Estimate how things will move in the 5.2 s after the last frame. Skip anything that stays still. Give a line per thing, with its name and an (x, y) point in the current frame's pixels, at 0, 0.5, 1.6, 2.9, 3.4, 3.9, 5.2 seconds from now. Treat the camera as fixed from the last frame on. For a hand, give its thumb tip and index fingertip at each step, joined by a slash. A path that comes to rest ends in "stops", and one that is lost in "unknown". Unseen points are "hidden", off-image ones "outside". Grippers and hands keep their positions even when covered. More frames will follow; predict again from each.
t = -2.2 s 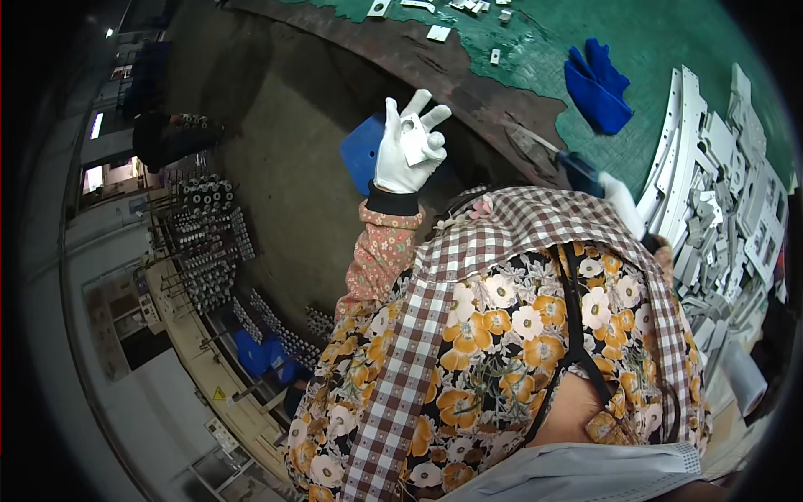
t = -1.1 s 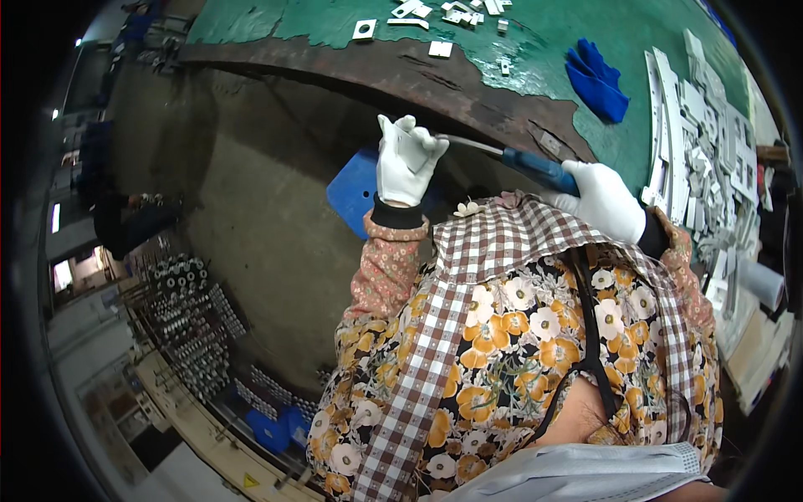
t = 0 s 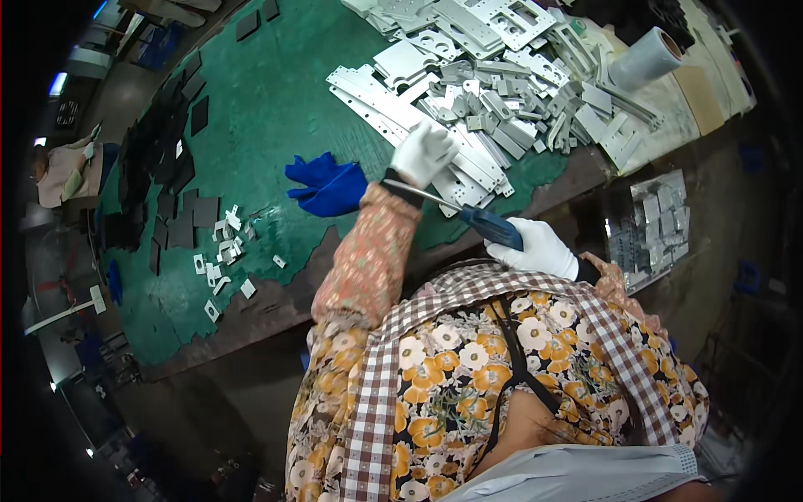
blue air blow gun: (489, 226) (466, 217) (275, 369) (357, 422) (362, 420) (375, 415) (352, 409)
small flat metal block with holes: (211, 272) (211, 272) (259, 375) hidden hidden hidden hidden
left hand: (425, 118)/(435, 124) (276, 158)/(285, 157) (220, 413)/(217, 396) (375, 425)/(373, 427) (379, 416)/(386, 416) (390, 422)/(395, 420) (381, 428)/(387, 431)
right hand: (489, 252)/(498, 241) (469, 247)/(465, 243) (292, 388)/(291, 362) (365, 420)/(358, 398) (368, 417)/(364, 393) (380, 412)/(371, 388) (365, 413)/(360, 392)

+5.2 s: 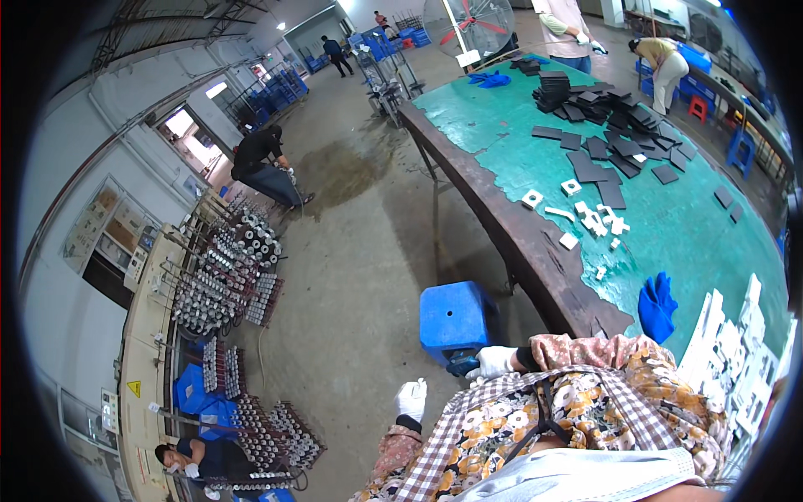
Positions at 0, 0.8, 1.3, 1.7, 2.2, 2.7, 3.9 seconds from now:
blue air blow gun: (463, 364) (463, 369) (463, 367) (459, 368) (460, 354) (476, 348) (479, 357)
small flat metal block with holes: hidden hidden hidden hidden (417, 369) (428, 353) (420, 360)
left hand: (423, 383)/(420, 389) (426, 381)/(424, 387) (423, 379)/(421, 387) (419, 374)/(417, 379) (393, 355)/(419, 353) (404, 336)/(433, 331) (412, 336)/(422, 341)
right hand: (466, 378)/(478, 370) (467, 382)/(481, 375) (467, 384)/(478, 373) (467, 380)/(475, 371) (471, 372)/(482, 361) (485, 358)/(499, 346) (487, 371)/(500, 356)

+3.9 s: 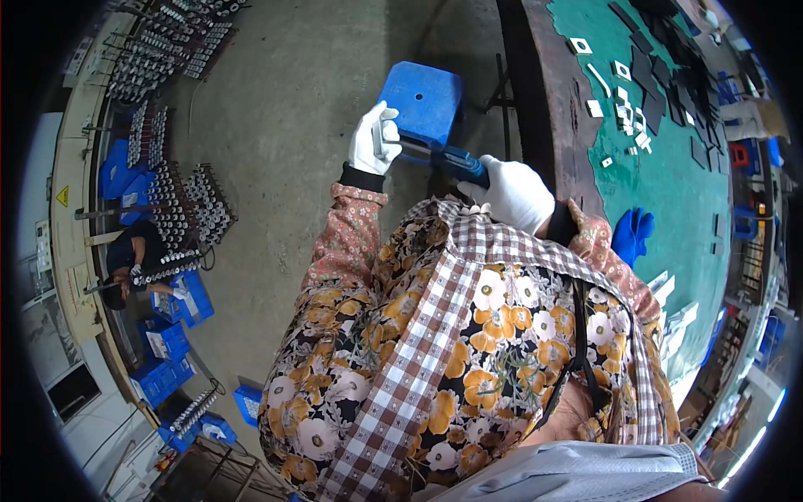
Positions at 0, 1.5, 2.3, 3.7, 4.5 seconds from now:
left hand: (379, 104)/(389, 115) (372, 107)/(387, 100) (341, 101)/(375, 92) (366, 101)/(395, 110) (387, 113)/(412, 98)

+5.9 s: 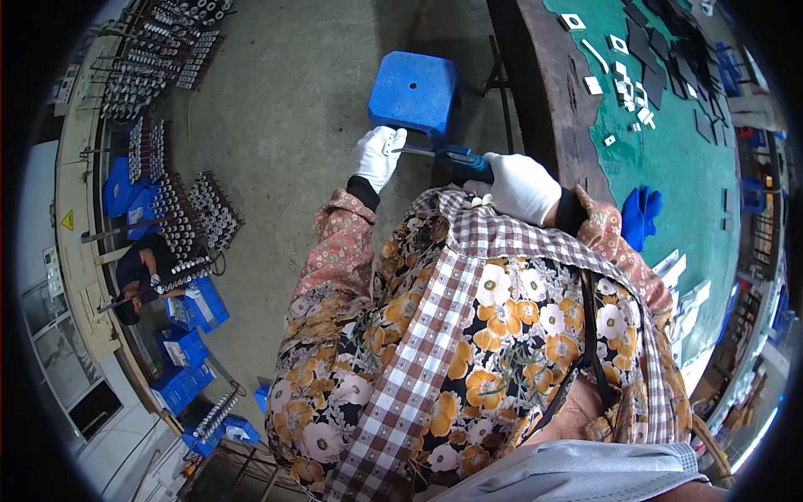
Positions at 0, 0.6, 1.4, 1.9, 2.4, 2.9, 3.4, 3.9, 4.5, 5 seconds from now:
blue air blow gun: (463, 162) (463, 154) (463, 151) (461, 151) (461, 154) (469, 145) (532, 143) (565, 224) (531, 314) (540, 338)
small flat metal block with holes: (393, 144) (393, 145) (398, 140) (395, 136) (394, 133) (386, 131) (436, 98) (508, 123) (569, 240) hidden
left hand: (400, 135)/(393, 144) (402, 137)/(394, 140) (410, 133)/(402, 134) (407, 128)/(399, 130) (407, 124)/(398, 130) (403, 122)/(401, 123) (431, 60)/(453, 75) (544, 81)/(544, 112) (595, 248)/(591, 260) (656, 247)/(657, 244)
right hand: (472, 186)/(486, 173) (471, 179)/(487, 169) (471, 175)/(486, 165) (468, 176)/(485, 164) (468, 180)/(487, 167) (475, 173)/(492, 162) (524, 176)/(542, 175) (552, 243)/(564, 243) (515, 326)/(525, 329) (525, 323)/(526, 324)

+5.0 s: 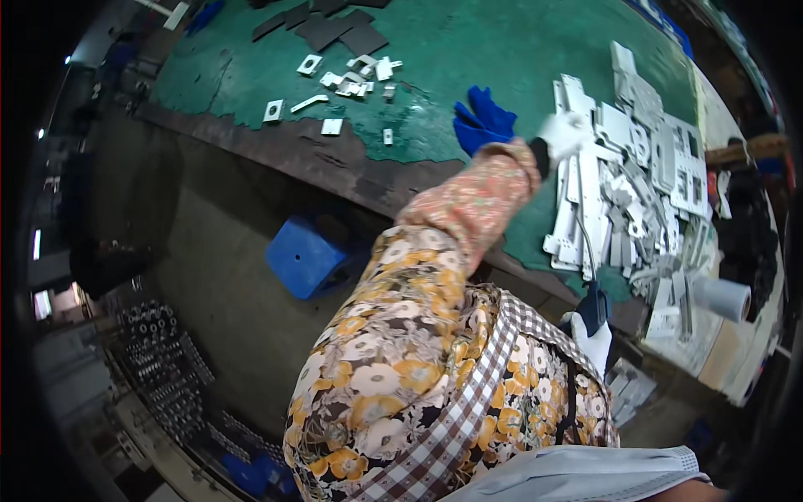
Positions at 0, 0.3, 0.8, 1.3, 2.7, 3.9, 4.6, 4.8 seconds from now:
blue air blow gun: (592, 305) (543, 254) (424, 192) (322, 264) (352, 320) (352, 310) (350, 306) (350, 303)
square metal block with large round hole: (272, 112) (272, 112) (262, 122) (280, 301) (343, 356) (351, 344) (344, 347) (326, 349)
left hand: (577, 126)/(573, 117) (327, 102)/(328, 103) (269, 132)/(269, 118) (270, 298)/(278, 288) (318, 367)/(338, 359) (324, 343)/(341, 339) (326, 343)/(332, 335) (318, 344)/(314, 332)
right hand: (572, 313)/(574, 309) (527, 271)/(537, 264) (415, 214)/(431, 200) (339, 276)/(344, 257) (369, 322)/(370, 305) (369, 312)/(372, 296) stops

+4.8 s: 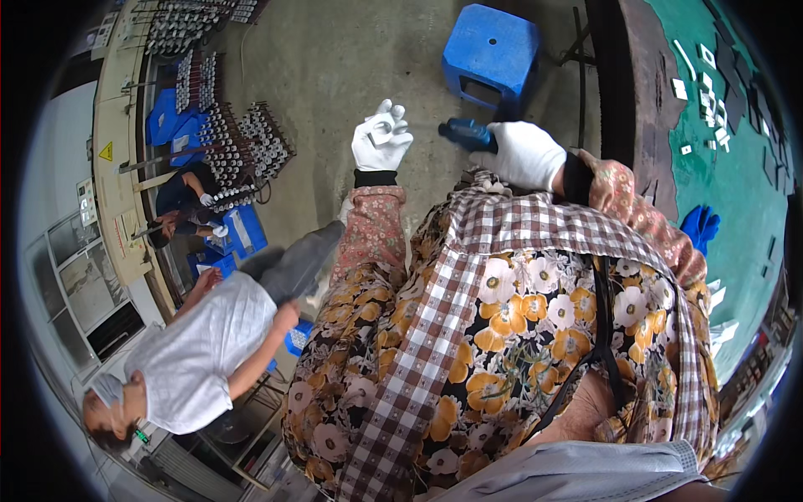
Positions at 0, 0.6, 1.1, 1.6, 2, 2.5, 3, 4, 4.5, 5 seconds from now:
blue air blow gun: (467, 133) (479, 126) (467, 129) (470, 127) (471, 131) (488, 147) (580, 140) (647, 327) (619, 277) (618, 278)
square metal block with large round hole: (380, 129) (389, 117) (385, 131) (395, 128) (390, 120) (399, 103) (466, 65) (621, 172) (614, 147) (612, 195)
blue cloth: (700, 227) (700, 227) (700, 227) (700, 227) (700, 227) (700, 227) (700, 227) (700, 227) (700, 227) (708, 248)
left hand: (375, 115)/(387, 104) (404, 117)/(398, 93) (367, 106)/(385, 110) (377, 102)/(392, 105) (377, 89)/(395, 96) (380, 76)/(410, 78) (461, 31)/(473, 37) (636, 136)/(633, 156) (624, 109)/(618, 136) (625, 151)/(633, 195)
right hand: (477, 164)/(490, 150) (492, 149)/(507, 136) (481, 157)/(496, 141) (482, 159)/(496, 142) (484, 160)/(500, 144) (501, 168)/(519, 153) (558, 175)/(577, 175) (604, 318)/(615, 321) (593, 280)/(595, 280) (651, 206)/(660, 197)

